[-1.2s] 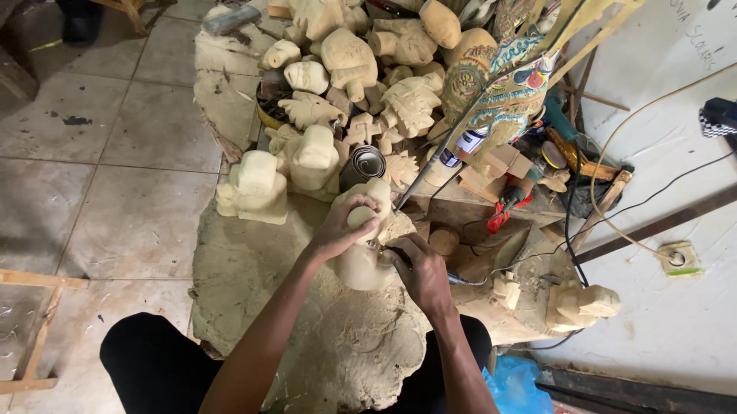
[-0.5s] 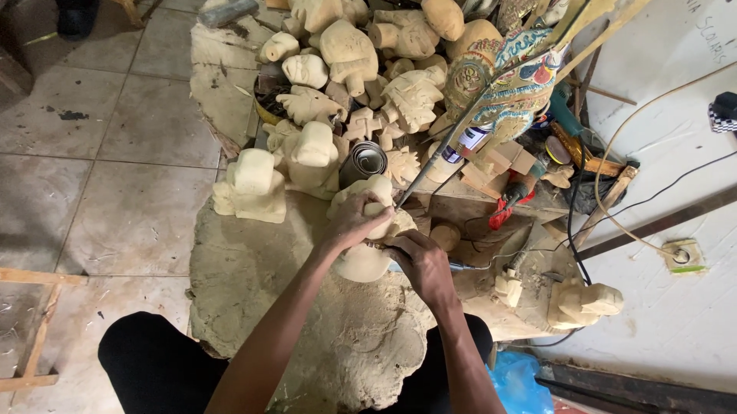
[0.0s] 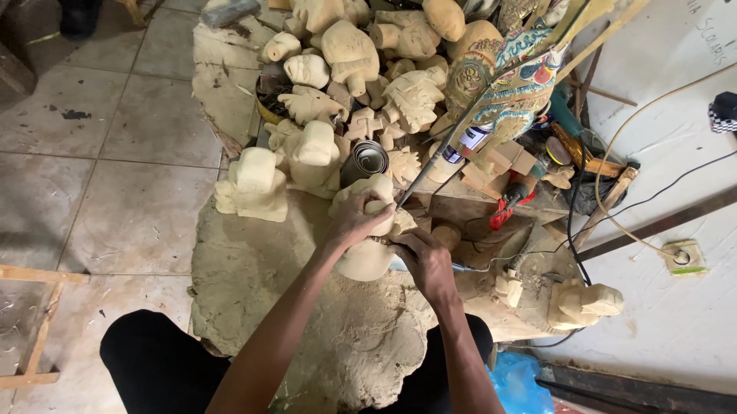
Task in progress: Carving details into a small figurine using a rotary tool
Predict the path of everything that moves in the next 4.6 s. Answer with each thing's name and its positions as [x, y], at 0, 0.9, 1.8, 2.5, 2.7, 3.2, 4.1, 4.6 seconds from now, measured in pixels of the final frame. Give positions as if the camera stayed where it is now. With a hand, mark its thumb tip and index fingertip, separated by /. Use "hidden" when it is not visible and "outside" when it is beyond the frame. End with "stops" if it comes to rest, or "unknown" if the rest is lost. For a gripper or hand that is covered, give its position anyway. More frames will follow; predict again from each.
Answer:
pale wooden figurine: [366, 248] [365, 249] [366, 250] [369, 252] [367, 257] [368, 255] [351, 254] [354, 247]
corded rotary tool: [415, 253] [413, 255] [416, 263] [423, 267] [424, 269] [431, 265] [413, 256] [410, 253]
left hand: [398, 209]/[385, 206] [398, 209]/[387, 205] [398, 210]/[387, 206] [398, 223]/[393, 219] [392, 235]/[384, 234] [386, 266]/[391, 228] [382, 217]/[348, 188] [377, 202]/[367, 192]
right hand: [389, 246]/[391, 243] [386, 249]/[388, 245] [385, 254]/[390, 246] [400, 251]/[404, 247] [407, 254]/[407, 254] [417, 251]/[415, 250] [385, 249]/[387, 244] [379, 243]/[385, 236]

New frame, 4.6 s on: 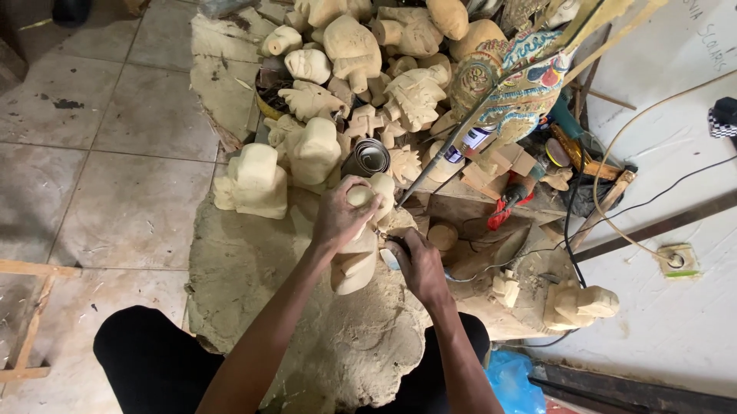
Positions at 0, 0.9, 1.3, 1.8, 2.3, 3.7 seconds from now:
corded rotary tool: [412, 253] [421, 246] [428, 249] [426, 256] [427, 253] [417, 249]
right hand: [382, 243]/[388, 236] [389, 236]/[399, 236] [395, 237]/[402, 237] [393, 247]/[400, 248] [395, 243]/[399, 243] [387, 240]/[389, 234]

